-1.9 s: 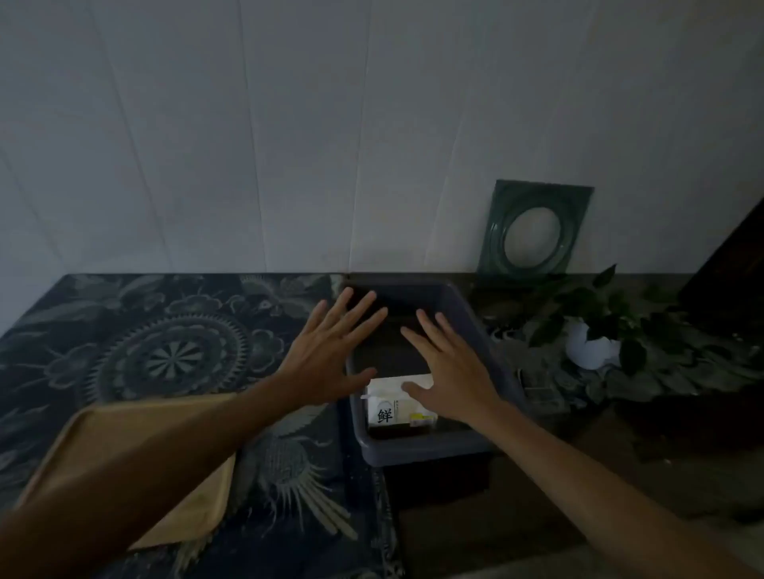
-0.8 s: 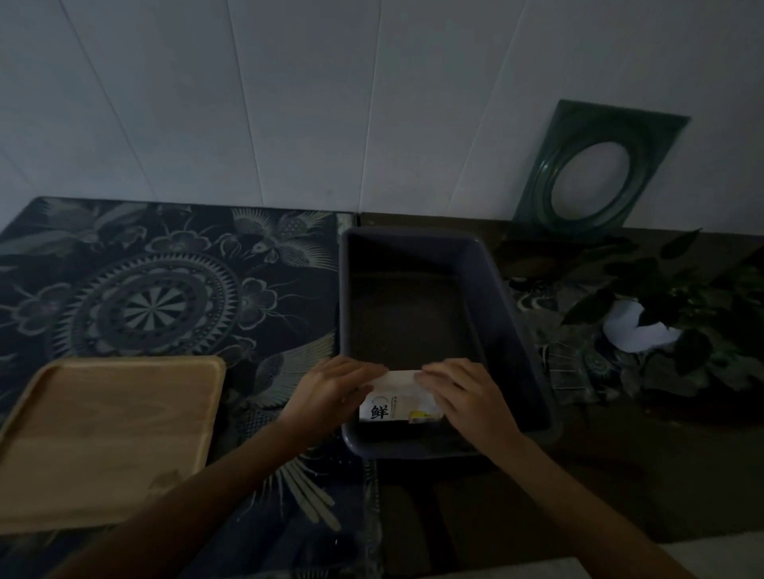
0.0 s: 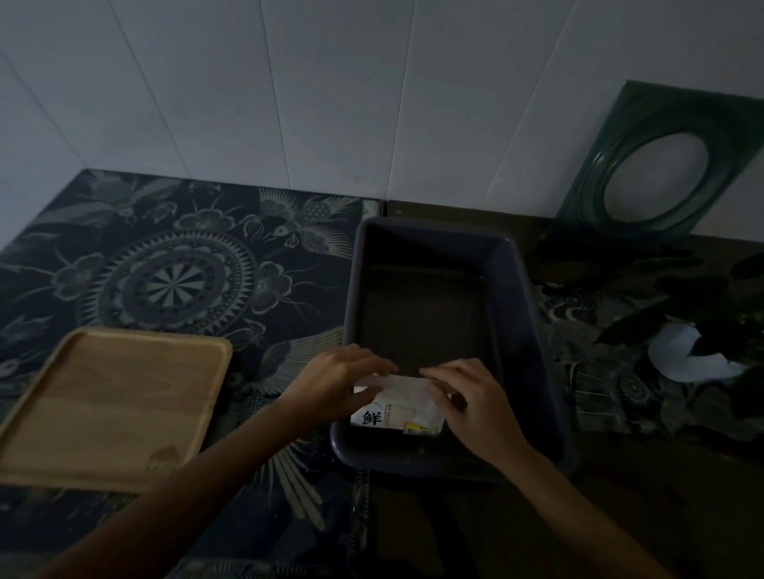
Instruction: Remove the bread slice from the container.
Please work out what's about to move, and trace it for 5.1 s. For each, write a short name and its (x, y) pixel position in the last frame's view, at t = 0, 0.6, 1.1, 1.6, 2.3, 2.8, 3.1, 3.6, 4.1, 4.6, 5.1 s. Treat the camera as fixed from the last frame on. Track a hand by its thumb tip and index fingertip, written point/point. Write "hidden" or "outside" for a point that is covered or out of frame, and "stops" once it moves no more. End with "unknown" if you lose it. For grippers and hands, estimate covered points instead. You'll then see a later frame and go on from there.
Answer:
white paper bread bag: (398, 406) (398, 407) (390, 403) (397, 383) (397, 399) (376, 397) (392, 396) (391, 408) (393, 401) (379, 397) (389, 412)
left hand: (378, 388)/(393, 366) (387, 377)/(389, 372) (399, 354)/(400, 354) (395, 326)/(395, 326) (391, 331)/(390, 331) (396, 344)/(396, 343) (396, 347)/(395, 348) (401, 352)/(404, 350) (392, 345)/(401, 325) (392, 341)/(399, 311) (397, 354)/(405, 291)
right hand: (429, 386)/(425, 369) (429, 382)/(425, 369) (409, 389)/(402, 360) (406, 419)/(411, 418) (427, 450)/(425, 439) (388, 385)/(380, 378) (369, 428)/(383, 373) (383, 416)/(387, 371) (363, 414)/(379, 382) (385, 407)/(388, 351) (437, 375)/(439, 313)

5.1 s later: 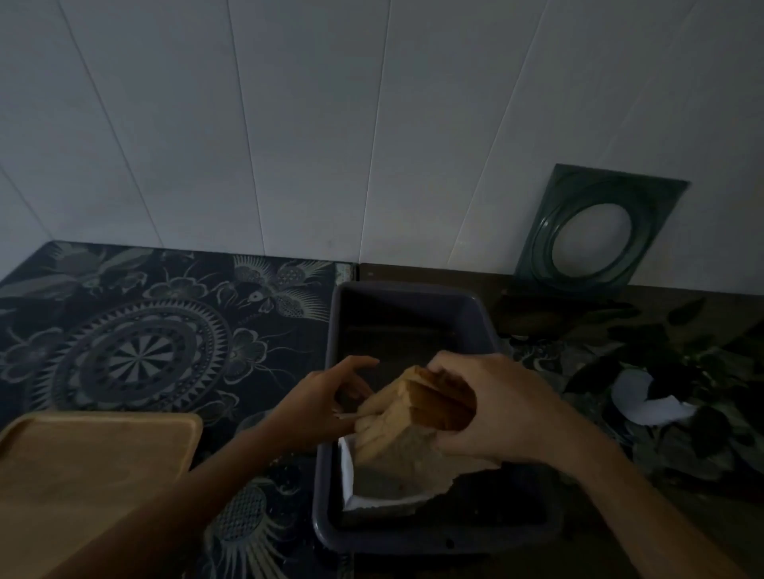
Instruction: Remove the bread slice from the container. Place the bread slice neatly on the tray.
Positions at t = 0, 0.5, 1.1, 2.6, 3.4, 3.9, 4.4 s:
white paper bread bag: (372, 484) (390, 465) stops
bread slice: (418, 448) (441, 372) (404, 391) (104, 500) (101, 535) (85, 529) (102, 531)
left hand: (379, 421)/(384, 358) (394, 401)/(395, 338) (369, 401)/(367, 371) (58, 525)/(89, 527) outside/(76, 577) (40, 515)/(50, 513) (64, 536)/(78, 514)
right hand: (421, 442)/(418, 380) (465, 357)/(454, 319) (427, 372)/(411, 357) (105, 465)/(131, 449) (102, 494)/(119, 482) (184, 466)/(185, 466) (120, 519)/(137, 506)

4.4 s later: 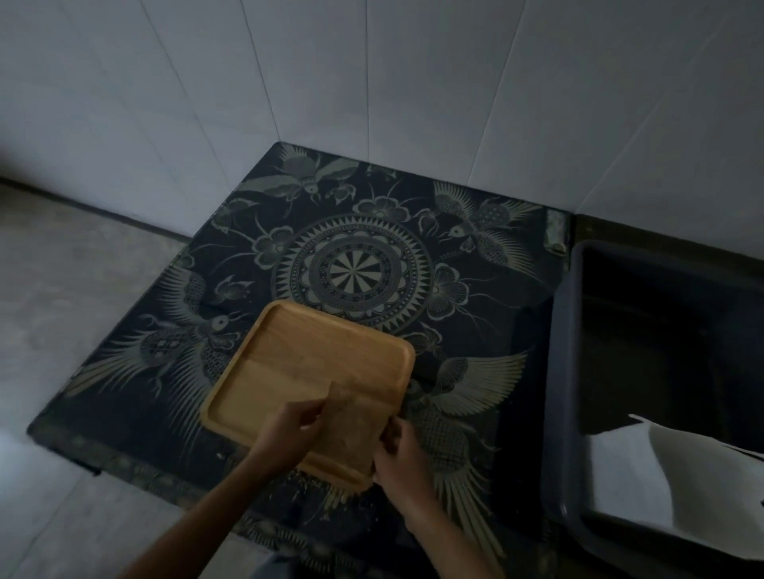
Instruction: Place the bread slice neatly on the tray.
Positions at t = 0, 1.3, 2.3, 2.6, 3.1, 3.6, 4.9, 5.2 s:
bread slice: (351, 427) (256, 391) (254, 401) stops
left hand: (324, 420)/(328, 402) (222, 381)/(233, 371) (218, 382)/(215, 397) (220, 383)/(210, 400) (221, 380)/(220, 397) (217, 371)/(216, 390) (317, 420)/(322, 411) (313, 423)/(319, 416)
right hand: (369, 425)/(380, 419) (272, 388)/(288, 376) (273, 416)/(286, 405) (274, 420)/(287, 406) (276, 422)/(289, 407) (274, 404)/(283, 395) (375, 429)/(379, 431) (354, 428)/(360, 429)

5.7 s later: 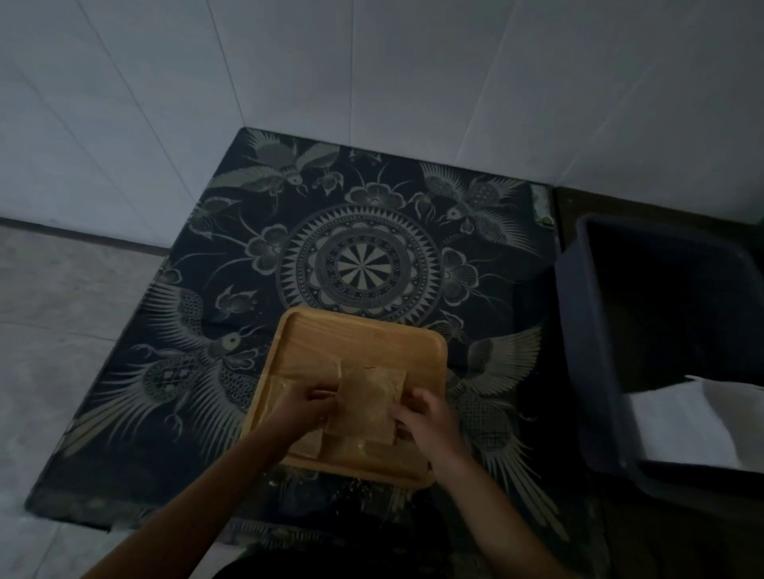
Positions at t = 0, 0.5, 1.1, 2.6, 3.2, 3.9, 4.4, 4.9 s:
bread slice: (364, 404) (325, 352) (315, 351) stops
bread slice: (388, 454) (388, 454) (388, 454) (388, 454) (388, 454) (397, 437) (397, 440) (398, 433)
left hand: (338, 403)/(343, 393) (296, 344)/(298, 340) (283, 347)/(285, 342) (278, 358)/(283, 340) (342, 364)/(346, 349) (374, 423)/(370, 412) (368, 441)/(367, 427) (376, 431)/(374, 418)
right hand: (388, 398)/(395, 392) (341, 352)/(353, 346) (335, 352)/(347, 342) (341, 362)/(354, 342) (407, 373)/(417, 351) (423, 425)/(429, 419) (421, 436)/(426, 424) (420, 426)/(425, 422)

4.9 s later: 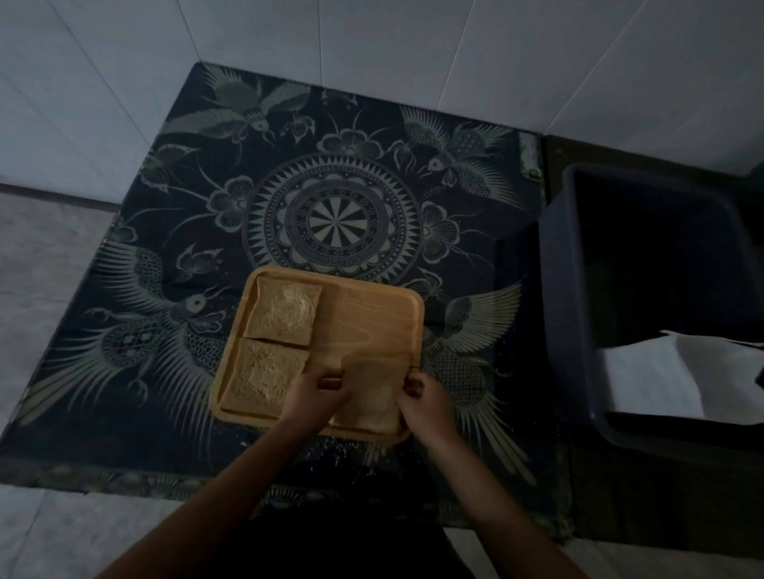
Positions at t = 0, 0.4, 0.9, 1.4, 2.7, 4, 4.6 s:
bread slice: (371, 392) (376, 363) (387, 326) (380, 328) stops
bread slice: hidden (366, 405) (366, 405) (366, 405) (366, 405) (366, 394) (350, 398)
left hand: (349, 391)/(347, 378) (355, 368)/(352, 352) (357, 332)/(359, 316) (351, 336)/(355, 318) (347, 335)/(347, 317) (337, 359)/(336, 341) (284, 349)/(285, 327)
right hand: (393, 385)/(399, 381) (396, 354)/(405, 352) (403, 321)/(412, 318) (409, 329)/(411, 320) (411, 340)/(416, 327) (411, 368)/(409, 357) (367, 350)/(366, 345)

